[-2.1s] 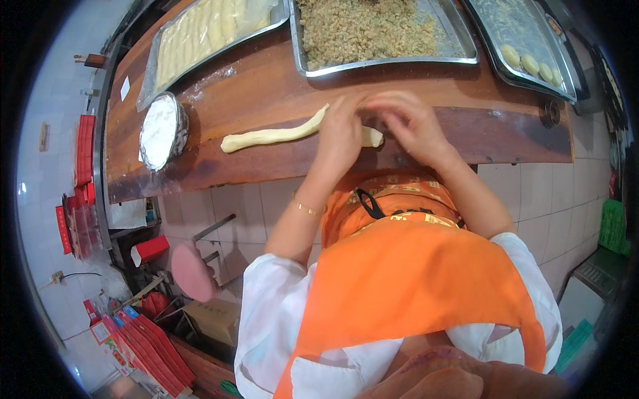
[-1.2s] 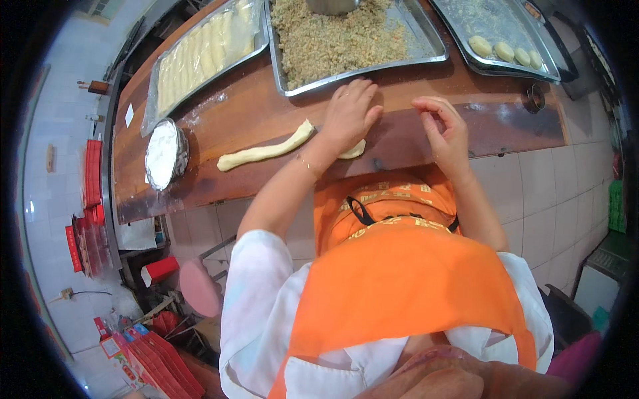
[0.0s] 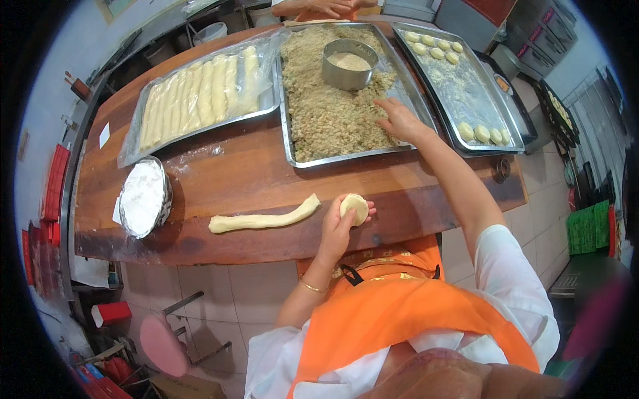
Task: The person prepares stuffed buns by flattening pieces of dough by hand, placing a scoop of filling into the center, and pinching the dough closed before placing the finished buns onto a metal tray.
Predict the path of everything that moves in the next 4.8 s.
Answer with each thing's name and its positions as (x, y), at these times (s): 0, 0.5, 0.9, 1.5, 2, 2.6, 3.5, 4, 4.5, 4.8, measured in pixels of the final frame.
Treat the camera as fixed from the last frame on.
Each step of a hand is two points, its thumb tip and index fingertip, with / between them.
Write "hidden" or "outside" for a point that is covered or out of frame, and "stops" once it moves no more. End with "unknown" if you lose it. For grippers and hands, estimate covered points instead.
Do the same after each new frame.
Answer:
small round dough piece: (353, 208) (356, 207) (356, 208) (356, 208) (354, 208) (354, 208) (368, 133) (370, 114) (367, 117) (361, 117)
scoop of crumbly filling: hidden hidden (381, 105) (392, 97) (393, 97) (399, 101) hidden hidden hidden (360, 120)
left hand: (353, 207)/(356, 196) (358, 206)/(362, 197) (358, 208)/(360, 197) (359, 207)/(360, 198) (356, 208)/(358, 199) (356, 208)/(357, 197) (353, 110)/(364, 106) (361, 110)/(367, 108) (359, 113)/(364, 108) (334, 104)/(356, 96)
right hand: (379, 123)/(375, 100) (364, 127)/(367, 119) (384, 89)/(376, 97) (401, 84)/(381, 88) (400, 82)/(395, 100) (407, 86)/(395, 95) (370, 122)/(365, 99) (373, 125)/(371, 111) (370, 125)/(369, 112) (365, 112)/(366, 108)

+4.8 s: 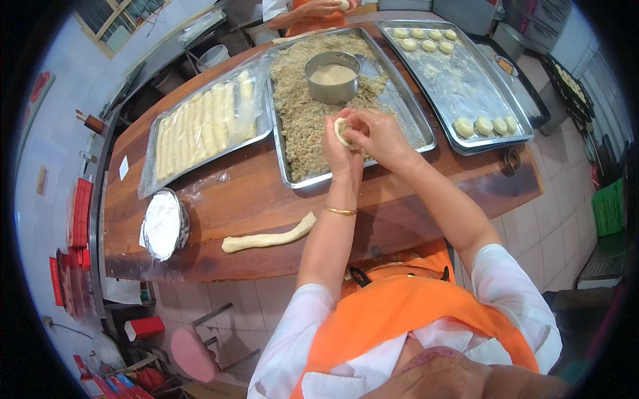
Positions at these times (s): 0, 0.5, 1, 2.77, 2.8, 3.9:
small round dough piece: (344, 133) (352, 142) (349, 152) (360, 189) (359, 187) (392, 182)
scoop of crumbly filling: (349, 134) (352, 141) (350, 150) (358, 189) (358, 187) hidden
left hand: (323, 120)/(344, 109) (329, 126)/(343, 127) (327, 134)/(341, 133) (341, 163)/(356, 160) (340, 164)/(356, 159) (370, 181)/(394, 176)
right hand: (350, 126)/(351, 121) (355, 135)/(351, 102) (364, 124)/(361, 114) (357, 201)/(344, 170) (358, 203)/(345, 172) (375, 181)/(362, 166)

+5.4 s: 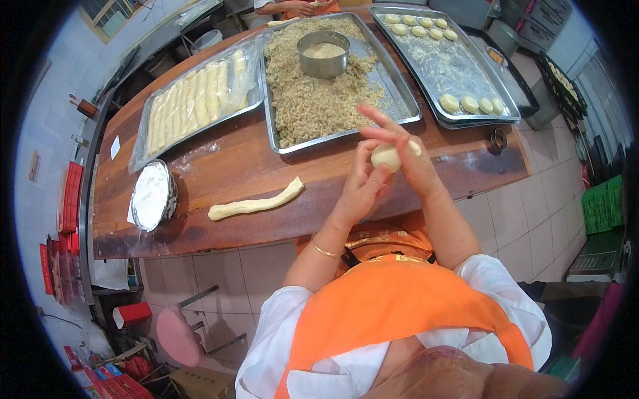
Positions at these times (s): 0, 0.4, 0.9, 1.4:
left hand: (368, 153)/(390, 151) (377, 154)/(392, 150) (380, 162)/(390, 157) (381, 155)/(387, 153)
right hand: (406, 131)/(361, 142) (412, 128)/(363, 144) (403, 137)/(359, 153) (384, 137)/(376, 135)

